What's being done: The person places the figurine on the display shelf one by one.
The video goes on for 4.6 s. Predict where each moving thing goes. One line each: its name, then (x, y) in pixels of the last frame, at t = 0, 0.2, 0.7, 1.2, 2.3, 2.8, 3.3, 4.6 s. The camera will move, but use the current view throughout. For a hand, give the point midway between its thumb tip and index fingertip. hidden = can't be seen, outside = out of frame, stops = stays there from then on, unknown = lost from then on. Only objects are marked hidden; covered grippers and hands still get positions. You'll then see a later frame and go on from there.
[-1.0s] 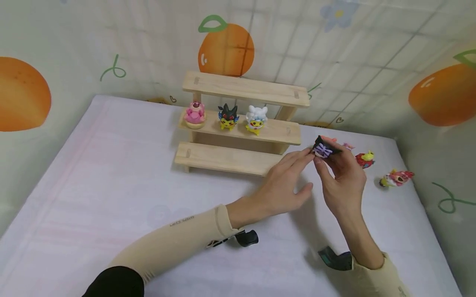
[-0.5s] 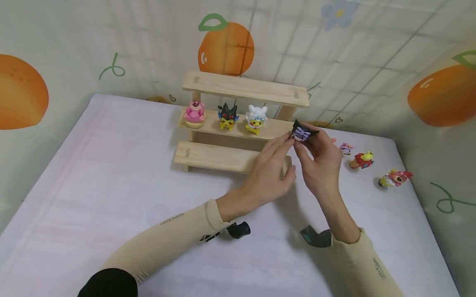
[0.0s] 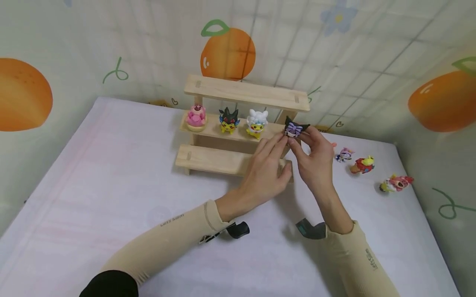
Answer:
left hand: (300, 149) (299, 149) (299, 148) (312, 165) (352, 204) (366, 199) (380, 200) (388, 194)
right hand: (303, 133) (302, 132) (302, 134) (320, 146) (366, 176) (409, 181) (408, 187) (402, 187)

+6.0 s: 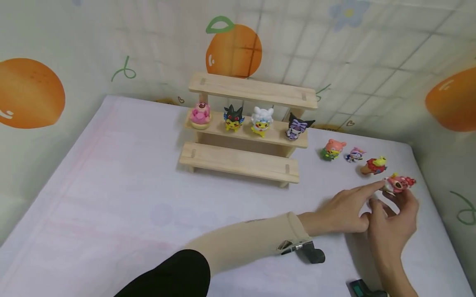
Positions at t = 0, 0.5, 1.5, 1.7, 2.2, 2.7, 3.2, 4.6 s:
pink bear figurine with red hat: (398, 184) (368, 180) (306, 184) (289, 183) (253, 179) (217, 167) (201, 153) (196, 148)
left hand: (384, 196) (356, 194) (300, 200) (284, 199) (253, 196) (223, 183) (209, 172) (216, 184)
right hand: (396, 186) (367, 189) (310, 198) (296, 198) (266, 196) (234, 183) (221, 167) (231, 183)

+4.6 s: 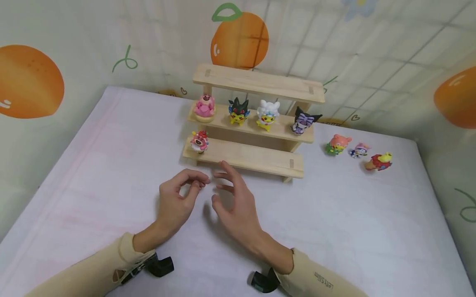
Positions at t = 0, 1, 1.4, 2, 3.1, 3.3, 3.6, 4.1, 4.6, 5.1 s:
left hand: (219, 179) (283, 205) (309, 206) (345, 196) (371, 176) (374, 174) (377, 173) stops
right hand: (235, 178) (290, 192) (310, 190) (360, 174) (393, 171) stops

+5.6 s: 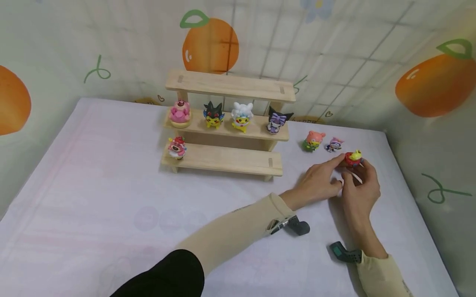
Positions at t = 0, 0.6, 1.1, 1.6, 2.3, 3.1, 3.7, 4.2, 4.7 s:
red and yellow figurine: (353, 158) (349, 163) (332, 162) (311, 163) (279, 169) (238, 165) (214, 154) (210, 152) (209, 150)
left hand: (352, 167) (345, 173) (332, 174) (312, 177) (282, 183) (245, 180) (225, 170) (222, 167) (221, 168)
right hand: (362, 161) (357, 161) (341, 160) (321, 165) (298, 178) (258, 174) (235, 164) (231, 161) (229, 160)

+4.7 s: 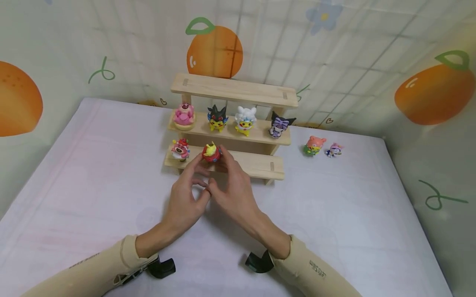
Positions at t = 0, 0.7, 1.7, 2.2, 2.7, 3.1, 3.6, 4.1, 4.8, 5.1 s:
left hand: (223, 171) (223, 173) (246, 195) (275, 214) (304, 215) (320, 203) (330, 186) (333, 172) (339, 160) (341, 160)
right hand: (232, 162) (232, 162) (261, 171) (288, 171) (313, 165) (332, 162) (350, 162) (349, 161) (352, 155) (351, 154)

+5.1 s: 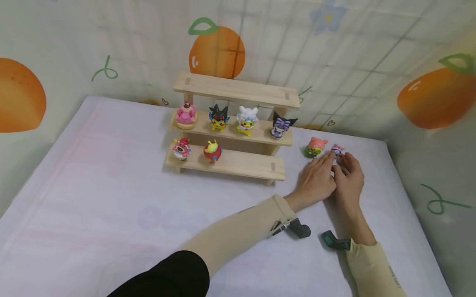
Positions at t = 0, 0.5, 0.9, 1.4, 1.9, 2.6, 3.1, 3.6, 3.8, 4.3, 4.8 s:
small pink and purple figurine: (338, 151) (338, 151) (339, 153) (338, 153) (339, 156) (334, 167) (323, 171) (304, 174) (295, 175) (276, 171) (250, 163)
left hand: (342, 162) (344, 161) (344, 162) (343, 160) (344, 163) (336, 176) (324, 181) (305, 190) (297, 190) (280, 188) (259, 179)
right hand: (353, 156) (353, 156) (351, 156) (350, 156) (350, 157) (343, 171) (331, 176) (313, 181) (304, 184) (288, 182) (264, 174)

